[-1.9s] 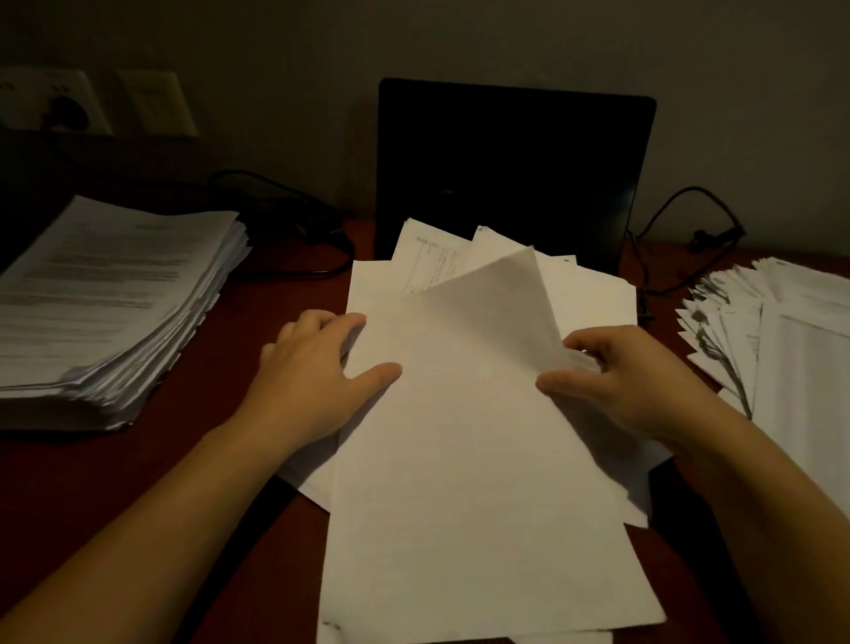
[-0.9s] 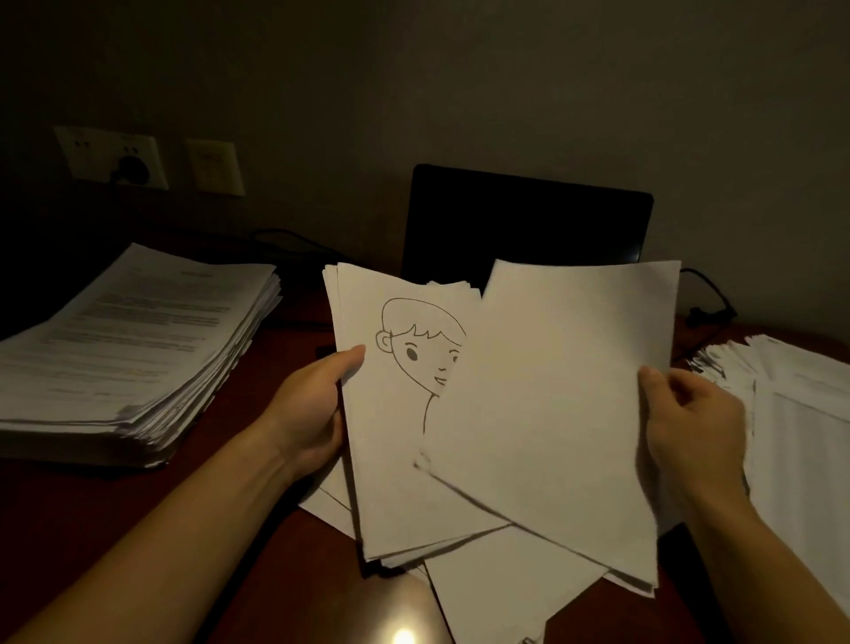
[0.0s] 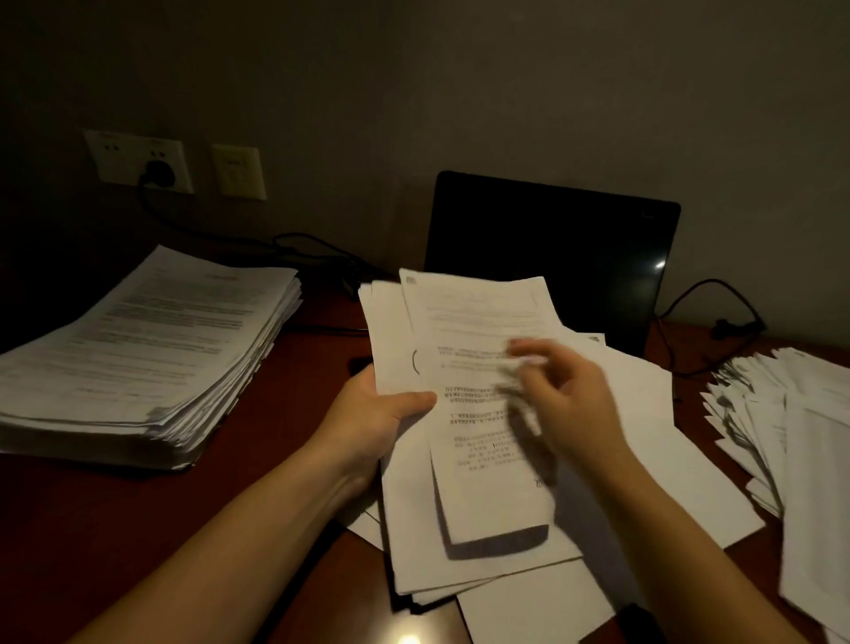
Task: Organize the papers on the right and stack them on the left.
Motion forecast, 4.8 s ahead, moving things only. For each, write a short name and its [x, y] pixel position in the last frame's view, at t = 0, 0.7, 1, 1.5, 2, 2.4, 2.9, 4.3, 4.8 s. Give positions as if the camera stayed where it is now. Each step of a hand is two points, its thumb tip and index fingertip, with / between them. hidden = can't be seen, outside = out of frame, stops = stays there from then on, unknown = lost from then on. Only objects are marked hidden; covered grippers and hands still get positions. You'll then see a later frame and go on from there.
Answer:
sheaf of papers with printed page and face sketch: [471, 432] [463, 425] [463, 403] [503, 255] [484, 281] [421, 272] [279, 299] [180, 321] [157, 333]
left hand: [433, 398]/[434, 365] [406, 373]/[411, 351] [408, 385]/[420, 354] [398, 254]/[389, 230] [394, 338]/[398, 326] [313, 311]/[320, 292] [142, 306]/[138, 265] [214, 347]/[201, 312] [468, 444]/[470, 393]
right hand: [521, 369]/[508, 351] [534, 395]/[524, 398] [530, 366]/[525, 351] [570, 293]/[573, 267] [550, 334]/[534, 331] [478, 312]/[465, 307] [326, 302]/[320, 293] [283, 374]/[298, 340] [538, 435]/[555, 409]

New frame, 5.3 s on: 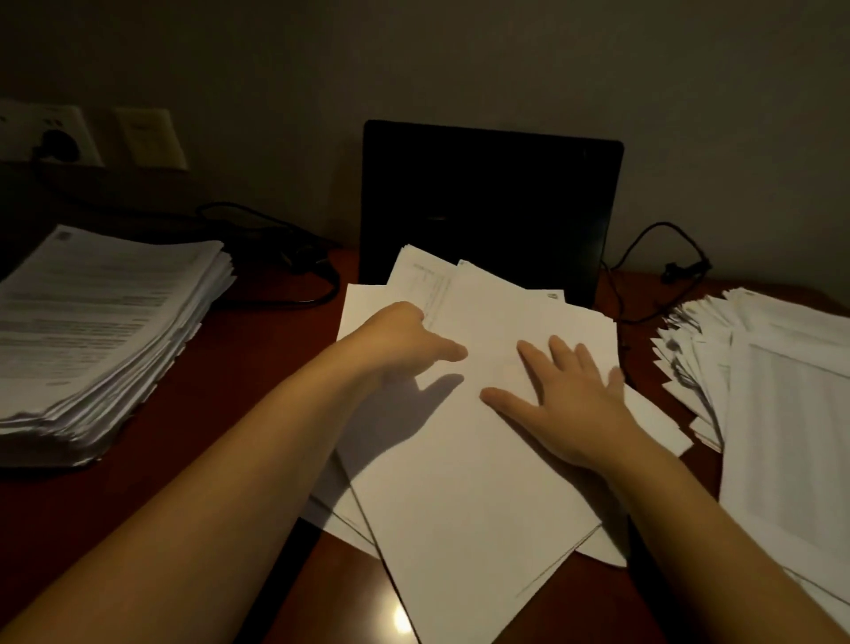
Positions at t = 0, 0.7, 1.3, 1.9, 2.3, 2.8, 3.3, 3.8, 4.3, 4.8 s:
sheaf of blank white papers: [478, 438] [454, 355] [481, 329] [474, 237] [446, 225] [375, 231] [181, 289] [85, 324] [101, 322] [68, 322]
left hand: [465, 345]/[431, 320] [396, 295]/[392, 273] [397, 287]/[380, 265] [381, 204]/[374, 170] [360, 274]/[366, 263] [271, 253]/[279, 238] [36, 290]/[43, 240] outside [0, 348]/outside [327, 351]/[315, 319]
right hand: [489, 386]/[520, 335] [540, 337]/[583, 295] [575, 310]/[585, 316] [529, 202]/[559, 168] [494, 275]/[509, 226] [446, 237]/[446, 215] [230, 283]/[261, 224] [140, 331]/[170, 272] [106, 347]/[147, 306] [390, 368]/[399, 330]

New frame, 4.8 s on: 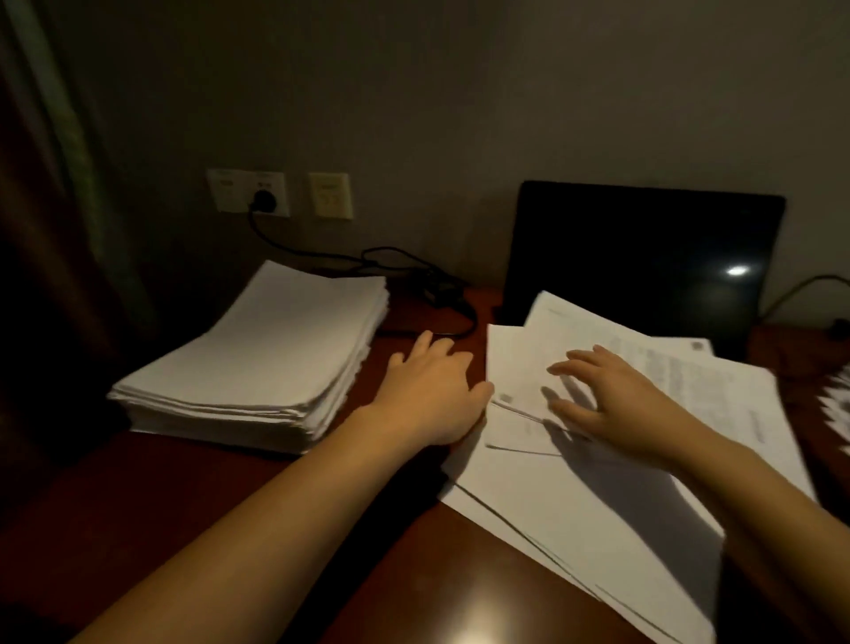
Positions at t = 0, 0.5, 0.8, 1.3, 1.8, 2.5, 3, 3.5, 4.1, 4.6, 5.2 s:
sheaf of printed contract pages: [637, 378] [637, 378] [628, 396] [608, 376] [645, 314] [638, 249] [608, 266] [467, 259] [280, 323] [276, 335] [264, 332]
left hand: [491, 377]/[469, 349] [530, 395]/[504, 351] [513, 372]/[467, 320] [514, 358]/[526, 351] [552, 380]/[542, 359] [533, 327]/[532, 302] [524, 350]/[529, 323] [387, 311]/[382, 280] [196, 325]/[201, 298] [225, 356]/[245, 340] [469, 375]/[464, 339]
right hand: [544, 397]/[544, 364] [624, 436]/[622, 382] [617, 437]/[613, 383] [676, 397]/[696, 359] [663, 373]/[670, 348] [689, 348]/[712, 305] [677, 358]/[674, 337] [551, 300]/[546, 282] [342, 345]/[352, 302] [298, 366]/[321, 333] [495, 405]/[499, 376]

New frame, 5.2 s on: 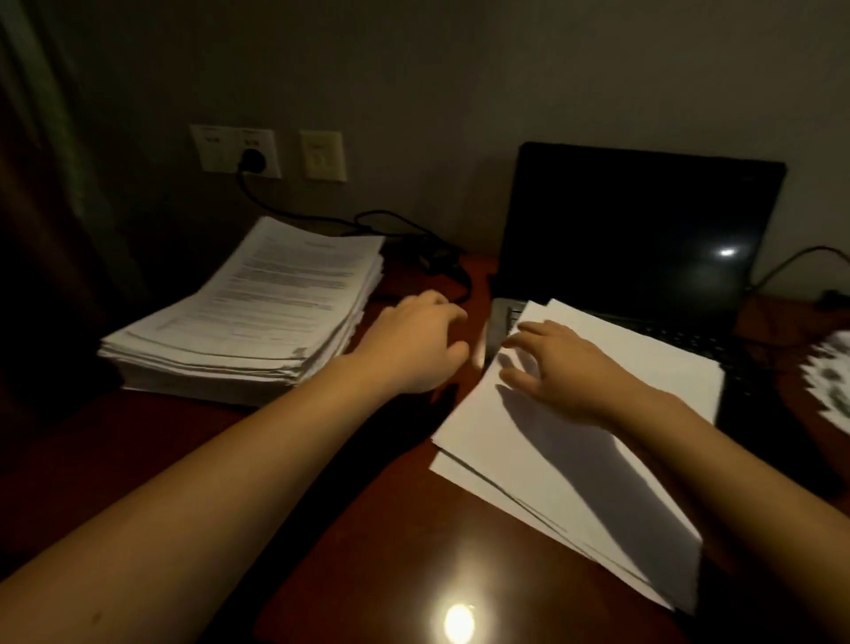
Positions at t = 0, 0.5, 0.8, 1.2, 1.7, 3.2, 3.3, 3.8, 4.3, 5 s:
sheaf of blank white papers: [591, 445] [602, 440] [564, 431] [534, 374] [574, 356] [520, 236] [494, 230] [321, 259] [256, 295] [263, 288]
left hand: [470, 338]/[466, 303] [521, 378]/[490, 377] [512, 374]/[472, 381] [484, 324]/[487, 328] [516, 325]/[510, 310] [417, 249]/[426, 241] [394, 239]/[400, 231] [233, 267]/[226, 232] [169, 289]/[195, 272] [302, 320]/[288, 297]
right hand: [494, 369]/[499, 341] [643, 422]/[638, 371] [577, 413]/[573, 364] [608, 346]/[663, 315] [668, 296]/[637, 305] [576, 264]/[571, 246] [553, 251]/[547, 238] [395, 276]/[402, 241] [330, 308]/[338, 275] [341, 315]/[363, 279]

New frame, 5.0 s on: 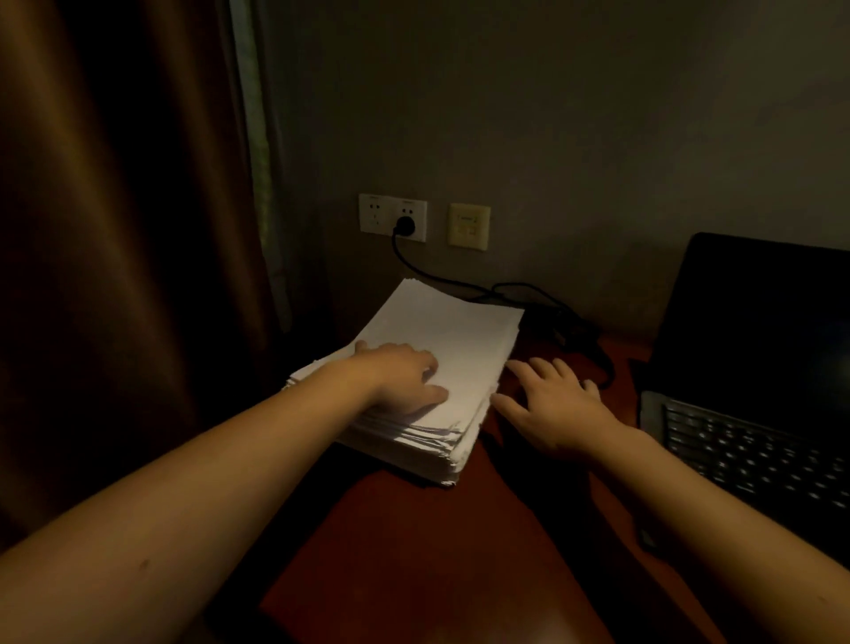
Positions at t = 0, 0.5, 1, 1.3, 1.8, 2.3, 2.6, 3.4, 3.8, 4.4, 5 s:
sheaf of spreadsheet pages: outside outside outside hidden hidden hidden hidden hidden outside [828, 587] [792, 573]
left hand: [450, 388]/[433, 361] [791, 485]/[752, 428] outside outside outside outside outside outside outside [701, 488]/[686, 465] [676, 456]/[634, 388]
right hand: [489, 390]/[509, 354] outside outside outside unknown

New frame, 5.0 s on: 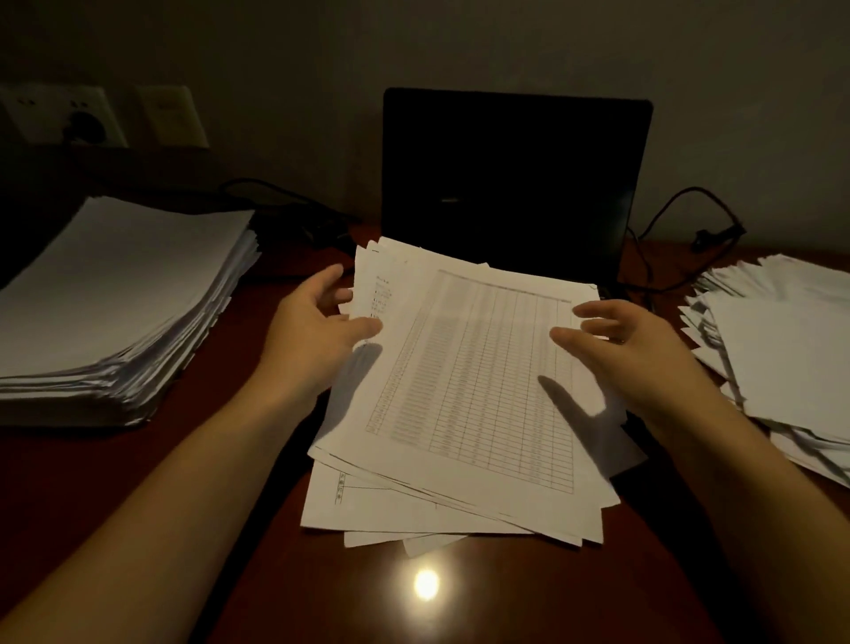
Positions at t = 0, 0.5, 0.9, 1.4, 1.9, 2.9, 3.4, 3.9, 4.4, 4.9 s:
sheaf of spreadsheet pages: [471, 385] [462, 327] [528, 192] [488, 215] [462, 235] [119, 265] [98, 286] [89, 280] [99, 284] [99, 284]
few loose white sheets: [432, 544] [432, 544] [432, 544] [432, 544] [432, 544] [432, 544] [432, 544] [432, 544] [485, 388] [466, 391]
left hand: [376, 317]/[340, 263] [397, 302]/[386, 267] [405, 272]/[408, 247] [404, 279]/[396, 249] [376, 297]/[376, 269] outside/[11, 244] outside/[21, 295] [141, 309]/[138, 284] [381, 311]/[356, 272] [377, 324]/[380, 309]
right hand: [549, 333]/[566, 307] [537, 335]/[588, 274] [601, 271]/[597, 252] [561, 291]/[582, 256] [534, 314]/[531, 285] [190, 313]/[214, 242] [143, 320]/[174, 290] [207, 319]/[220, 297] [512, 355]/[523, 323] [485, 360]/[487, 318]

